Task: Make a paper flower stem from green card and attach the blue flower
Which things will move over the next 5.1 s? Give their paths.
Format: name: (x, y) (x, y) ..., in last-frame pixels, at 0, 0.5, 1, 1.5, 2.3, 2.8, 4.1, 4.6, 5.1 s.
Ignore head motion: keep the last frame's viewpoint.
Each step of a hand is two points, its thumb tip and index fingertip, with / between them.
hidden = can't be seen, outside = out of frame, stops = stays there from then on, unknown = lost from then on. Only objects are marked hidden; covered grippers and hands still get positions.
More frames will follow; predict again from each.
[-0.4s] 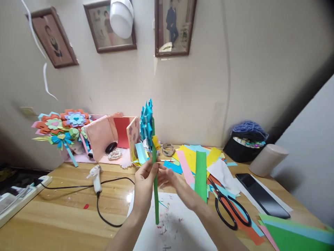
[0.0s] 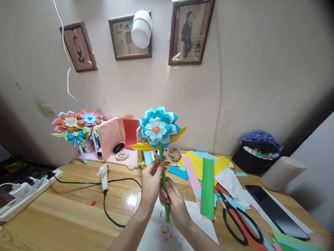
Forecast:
blue paper flower with green stem and yellow leaves: (159, 140) (158, 145) (152, 146) (149, 148) (149, 150) (149, 150) (150, 151) stops
left hand: (165, 162)/(165, 157) (149, 154)/(152, 153) (145, 155)/(149, 156) (144, 155)/(146, 156) (151, 157)/(150, 153) (151, 158)/(151, 155) (153, 160)/(151, 154) (153, 161)/(151, 155) (154, 160)/(150, 152)
right hand: (166, 181)/(162, 188) (164, 183)/(157, 190) (160, 188)/(153, 196) (159, 189)/(153, 197) (157, 190)/(152, 198) stops

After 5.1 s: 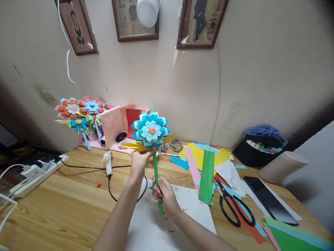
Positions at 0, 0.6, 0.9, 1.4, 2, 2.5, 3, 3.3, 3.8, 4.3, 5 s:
blue paper flower with green stem and yellow leaves: (153, 142) (157, 144) (164, 146) (167, 149) (167, 149) (167, 149) (160, 145) (162, 144) (170, 141) (165, 144) (169, 145)
left hand: (157, 148)/(153, 141) (161, 152)/(159, 146) (169, 155)/(167, 149) (172, 157)/(170, 155) (171, 156)/(169, 155) (171, 157)/(169, 154) (165, 151)/(164, 149) (165, 150)/(165, 150) (158, 143)/(163, 145) (152, 142)/(153, 147) (158, 145)/(159, 149)
right hand: (159, 177)/(153, 183) (173, 153)/(173, 146) (177, 148)/(176, 146) (179, 149)/(178, 151) (180, 151)/(181, 153) (179, 150)/(178, 152) (164, 156)/(164, 152) (165, 155)/(165, 150) (174, 151)/(172, 148) (168, 154)/(165, 153) (171, 152)/(169, 154)

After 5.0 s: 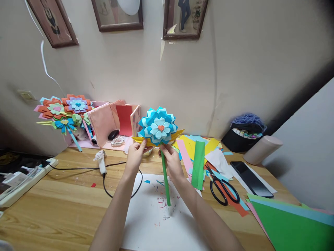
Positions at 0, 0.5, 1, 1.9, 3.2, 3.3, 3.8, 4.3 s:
blue paper flower with green stem and yellow leaves: (160, 139) (161, 141) (159, 143) (163, 140) (198, 128) (196, 128) (171, 136) (170, 138)
left hand: (149, 139)/(151, 144) (150, 140)/(152, 144) (147, 143)/(150, 143) (155, 149)/(154, 143) (130, 138)/(129, 136) (136, 141)/(133, 138) (147, 142)/(148, 137) (144, 134)/(142, 127)
right hand: (162, 146)/(160, 147) (161, 148)/(160, 148) (159, 149)/(156, 150) (162, 147)/(160, 146) (195, 135)/(195, 135) (194, 135)/(194, 135) (171, 142)/(170, 140) (170, 144)/(169, 142)

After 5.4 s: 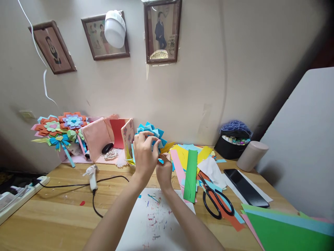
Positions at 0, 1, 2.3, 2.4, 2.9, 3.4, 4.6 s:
blue paper flower with green stem and yellow leaves: (156, 141) (156, 138) (151, 152) (151, 152) (158, 148) (154, 146) (128, 136)
left hand: (158, 140)/(159, 141) (159, 143)/(160, 144) (149, 156)/(150, 158) (149, 157)/(150, 158) (153, 163)/(155, 170) (155, 162)/(157, 170) (130, 156)/(135, 164)

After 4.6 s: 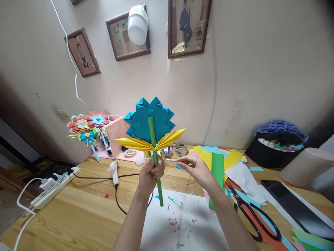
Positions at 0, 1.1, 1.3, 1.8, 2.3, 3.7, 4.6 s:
blue paper flower with green stem and yellow leaves: (152, 135) (170, 141) (148, 142) (115, 160) (57, 182) (89, 175) (90, 174)
white hot glue gun: (114, 172) (114, 172) (114, 172) (114, 172) (114, 172) (126, 166) (118, 172)
left hand: (154, 156)/(160, 165) (171, 160)/(176, 171) (157, 161)/(161, 166) (117, 180)/(122, 180) (66, 208)/(74, 208) (89, 200)/(96, 202) (91, 200)/(98, 203)
right hand: (178, 163)/(176, 163) (179, 159)/(174, 152) (173, 165)/(172, 161) (119, 214)/(117, 217) (118, 192)/(122, 187) (124, 176)/(128, 183) (116, 182)/(115, 187)

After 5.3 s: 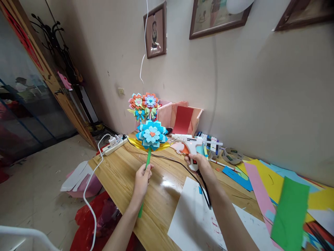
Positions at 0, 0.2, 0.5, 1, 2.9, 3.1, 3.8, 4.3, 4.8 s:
blue paper flower with green stem and yellow leaves: (151, 142) (154, 143) (155, 144) (157, 143) (173, 133) (199, 135) (310, 149) (262, 109) (255, 114)
white hot glue gun: (191, 146) (190, 146) (191, 146) (191, 146) (159, 152) stops
left hand: (152, 164)/(154, 167) (153, 165)/(155, 168) (155, 165)/(157, 168) (156, 164)/(158, 167) (175, 155)/(178, 161) (201, 160)/(201, 167) (227, 200)/(226, 195) (216, 198)/(223, 196) (212, 198)/(220, 194)

